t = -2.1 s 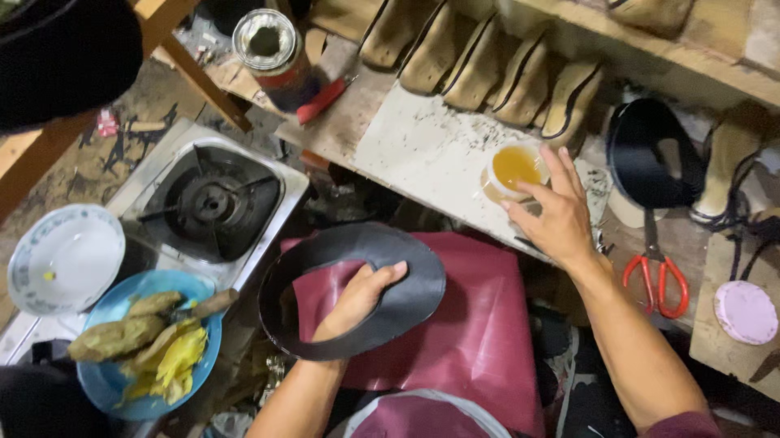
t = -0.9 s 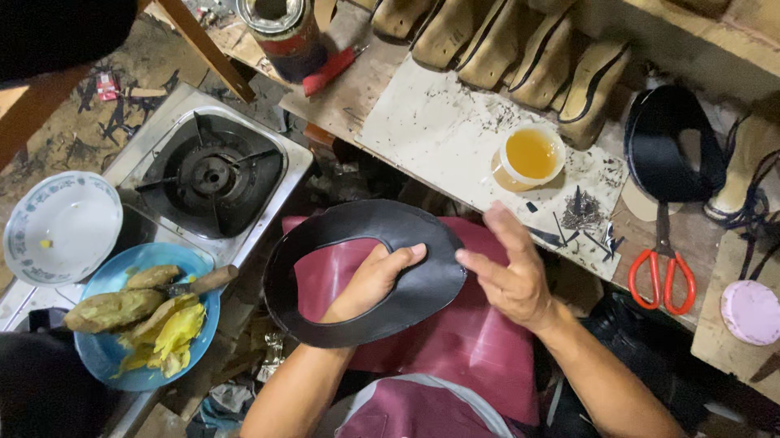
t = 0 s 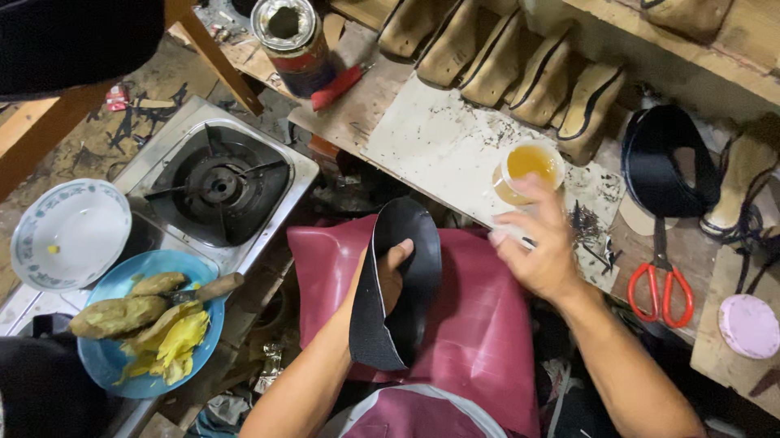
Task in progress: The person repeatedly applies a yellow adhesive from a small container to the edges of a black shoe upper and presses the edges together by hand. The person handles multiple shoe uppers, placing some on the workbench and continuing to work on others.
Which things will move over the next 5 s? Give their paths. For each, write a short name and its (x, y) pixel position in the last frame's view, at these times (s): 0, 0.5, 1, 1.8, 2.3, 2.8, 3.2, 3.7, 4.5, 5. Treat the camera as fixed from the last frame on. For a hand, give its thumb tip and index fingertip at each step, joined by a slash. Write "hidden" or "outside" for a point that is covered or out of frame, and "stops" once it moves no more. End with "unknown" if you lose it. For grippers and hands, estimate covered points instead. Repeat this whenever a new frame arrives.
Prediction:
black shoe upper: (396, 282) (411, 293) (403, 274) (417, 284) (420, 291) (418, 272) (401, 266) (407, 258) (413, 238) (420, 247)
left hand: (410, 243)/(422, 233) (428, 258)/(439, 242) (405, 233)/(429, 226) (430, 257)/(432, 277) (436, 263)/(439, 285) (427, 239)/(424, 273) (430, 259)/(437, 265) (438, 257)/(452, 257) (443, 241)/(446, 255) (451, 264)/(460, 266)
right hand: (496, 239)/(500, 223) (481, 257)/(457, 237) (453, 279)/(452, 244) (505, 244)/(507, 230) (488, 280)/(463, 264) (463, 296)/(462, 263) (510, 204)/(527, 171) (480, 273)/(468, 252) (462, 296)/(471, 258) (482, 283)/(475, 263)

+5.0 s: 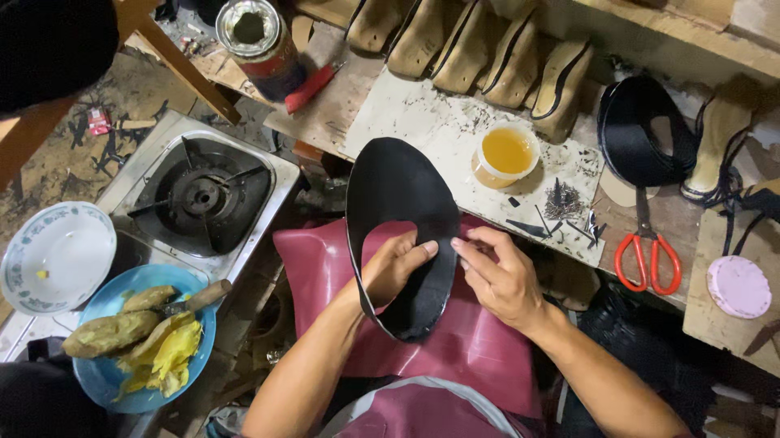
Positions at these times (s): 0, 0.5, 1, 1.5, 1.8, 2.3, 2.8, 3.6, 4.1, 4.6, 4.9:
black shoe upper: (403, 234) (401, 233) (382, 244) (437, 295) (450, 329) (535, 398) outside (578, 402) (578, 317) hidden hidden
left hand: (435, 248)/(445, 250) (434, 248)/(447, 252) (437, 245)/(448, 251) (481, 340)/(485, 337) (527, 366)/(526, 374) outside (506, 398)/(512, 381) (518, 367)/(516, 350) (530, 329)/(528, 318) (548, 335)/(548, 326) (595, 182)/(598, 175)
right hand: (467, 264)/(457, 244) (470, 293)/(448, 291) (478, 318)/(483, 290) (502, 394)/(562, 356) outside/(577, 424) outside outside (596, 406)/(631, 419) (609, 301)/(601, 322) (546, 315)/(561, 306) (549, 313)/(561, 296)

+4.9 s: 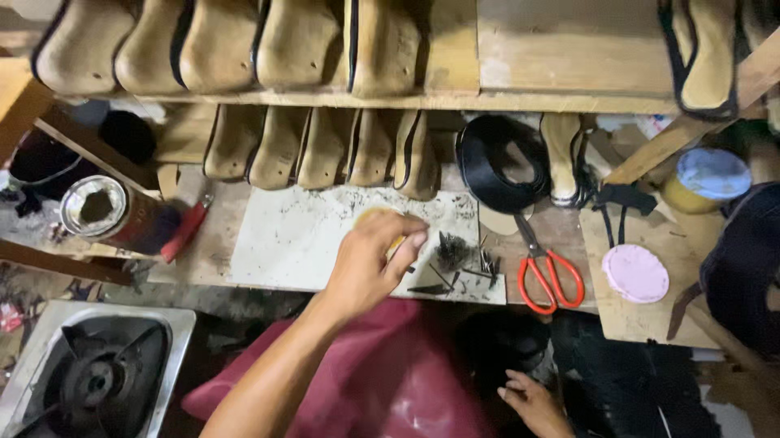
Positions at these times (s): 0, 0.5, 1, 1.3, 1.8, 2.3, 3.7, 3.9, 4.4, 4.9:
stack of black shoe uppers: (502, 163) (507, 160) (357, 154) (297, 185) (289, 196) (285, 191) stops
black shoe upper: hidden hidden hidden hidden hidden (241, 303) (265, 425) (272, 422) (277, 410) (242, 377)
left hand: (420, 240)/(423, 231) (538, 215)/(535, 171) (347, 228)/(337, 199) (253, 259)/(246, 225) (258, 272)/(248, 267) (278, 303)/(280, 294) (331, 363)/(313, 368) (328, 379)/(320, 360) (307, 372)/(315, 356) (294, 363)/(304, 317)
right hand: (472, 370)/(484, 341) (481, 387)/(498, 362) (452, 392)/(478, 356) (442, 365)/(468, 319) (466, 355)/(469, 315) (427, 341)/(426, 311) (341, 362)/(341, 337) (340, 356)/(334, 330) (346, 264)/(355, 222) (356, 288)/(355, 270)

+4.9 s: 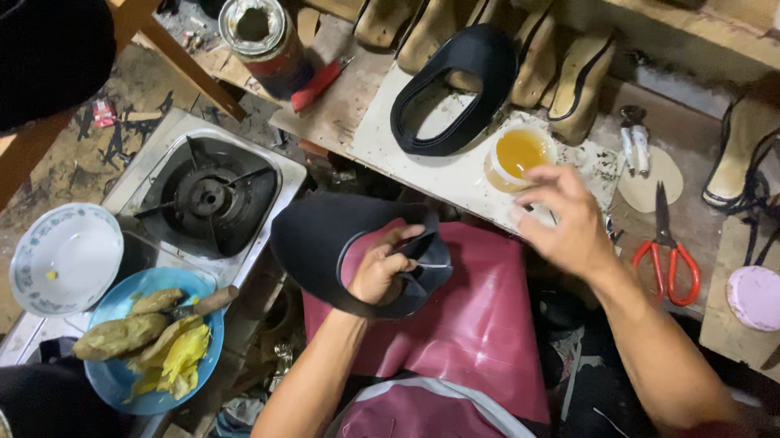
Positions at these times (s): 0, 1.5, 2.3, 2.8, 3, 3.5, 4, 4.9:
black shoe upper: (360, 255) (382, 256) (365, 270) (389, 289) (376, 270) (382, 272) (379, 281) (377, 280)
left hand: (411, 262)/(429, 225) (427, 265)/(448, 229) (411, 258)/(420, 222) (427, 262)/(441, 233) (427, 253)/(435, 221) (451, 256)/(436, 216) (427, 267)/(431, 232) (420, 250)/(424, 242)
right hand: (509, 219)/(514, 201) (500, 278)/(464, 261) (504, 224)/(505, 213) (480, 290)/(446, 279) (492, 275)/(460, 262) (470, 283)/(459, 273) (466, 294)/(436, 274) (493, 243)/(488, 226)

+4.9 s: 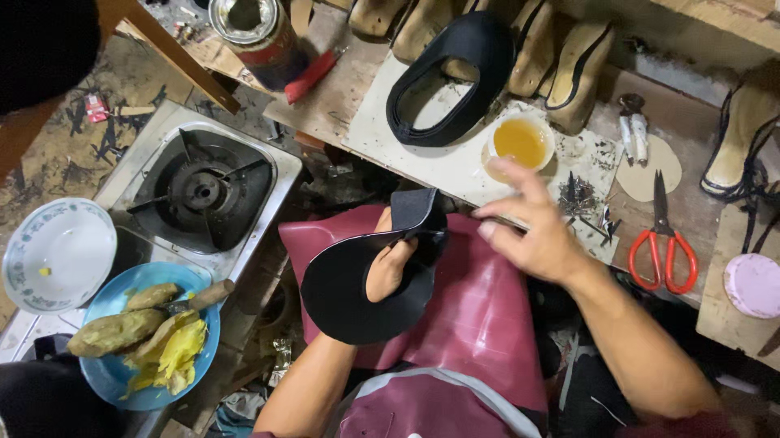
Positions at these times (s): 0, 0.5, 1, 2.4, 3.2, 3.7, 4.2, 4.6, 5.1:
black shoe upper: (372, 270) (396, 281) (389, 265) (415, 276) (324, 281) (363, 299) (375, 302) (374, 277) (336, 275)
left hand: (415, 240)/(420, 232) (435, 232)/(436, 208) (430, 250)/(422, 225) (421, 259)/(426, 249) (411, 244)/(418, 237) (423, 256)/(432, 264) (422, 246)/(430, 263) (401, 240)/(407, 244) (403, 235)/(406, 233)
right hand: (489, 232)/(484, 215) (474, 271)/(445, 253) (488, 262)/(470, 252) (468, 213)/(481, 179) (467, 253)/(461, 230) (460, 259)/(440, 238) (464, 271)/(442, 254) (505, 185)/(506, 163) (491, 201)/(500, 192)

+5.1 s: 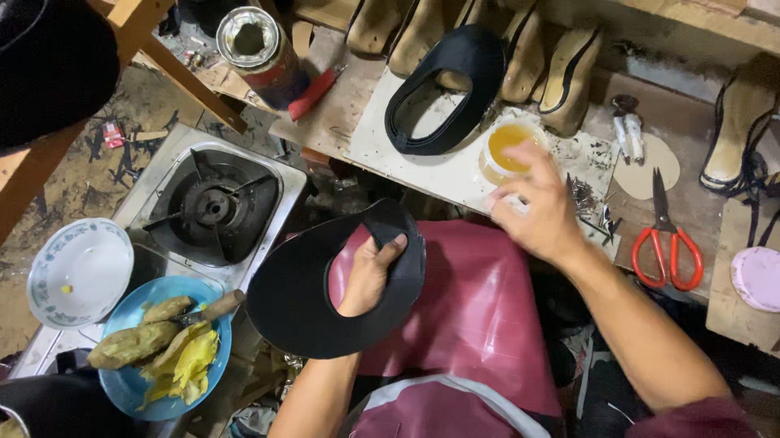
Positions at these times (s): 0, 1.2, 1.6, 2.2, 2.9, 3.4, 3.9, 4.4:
black shoe upper: (338, 280) (382, 306) (408, 304) (415, 305) (386, 284) (413, 289) (418, 292) (395, 289)
left hand: (402, 238)/(405, 237) (386, 212)/(395, 211) (408, 226)/(421, 223) (405, 228)/(415, 221) (394, 222)/(396, 215) (422, 231)/(428, 221) (432, 247)/(443, 247) (421, 255)/(432, 254)
right hand: (486, 200)/(494, 191) (493, 185)/(509, 150) (463, 255)/(446, 234) (469, 251)/(443, 247) (496, 187)/(505, 180) (472, 244)/(442, 229) (459, 256)/(456, 220) (507, 181)/(519, 171)

